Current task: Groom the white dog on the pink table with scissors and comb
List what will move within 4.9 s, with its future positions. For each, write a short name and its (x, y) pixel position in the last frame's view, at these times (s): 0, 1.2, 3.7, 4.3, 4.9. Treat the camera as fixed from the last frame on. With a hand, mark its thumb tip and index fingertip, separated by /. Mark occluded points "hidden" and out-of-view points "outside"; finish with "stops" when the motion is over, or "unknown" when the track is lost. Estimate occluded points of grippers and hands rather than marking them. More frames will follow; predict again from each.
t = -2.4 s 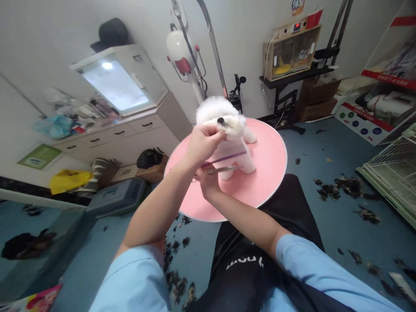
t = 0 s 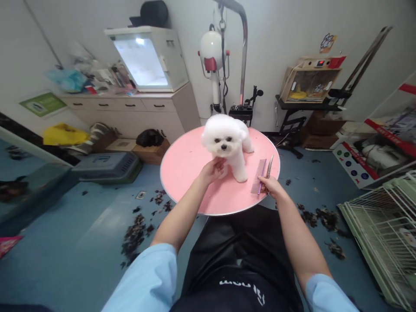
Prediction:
purple grooming comb: (259, 177) (245, 178) (249, 194) stops
metal grooming scissors: (268, 174) (264, 202) hidden (228, 160) (227, 158)
left hand: (222, 159)/(222, 158) (222, 153)/(218, 151) (233, 145)/(232, 147) stops
right hand: (257, 176)/(262, 180) (269, 186)/(262, 188) unknown

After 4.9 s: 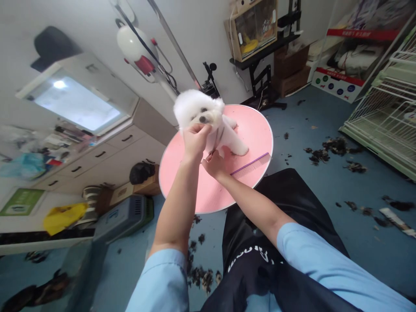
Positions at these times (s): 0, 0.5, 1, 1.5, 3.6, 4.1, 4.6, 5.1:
purple grooming comb: (250, 166) (250, 166) (250, 166) (250, 166) (250, 166) (250, 166) (250, 166) (233, 167)
metal grooming scissors: (215, 146) (220, 145) (224, 145) (220, 145) hidden hidden (241, 143) (252, 166)

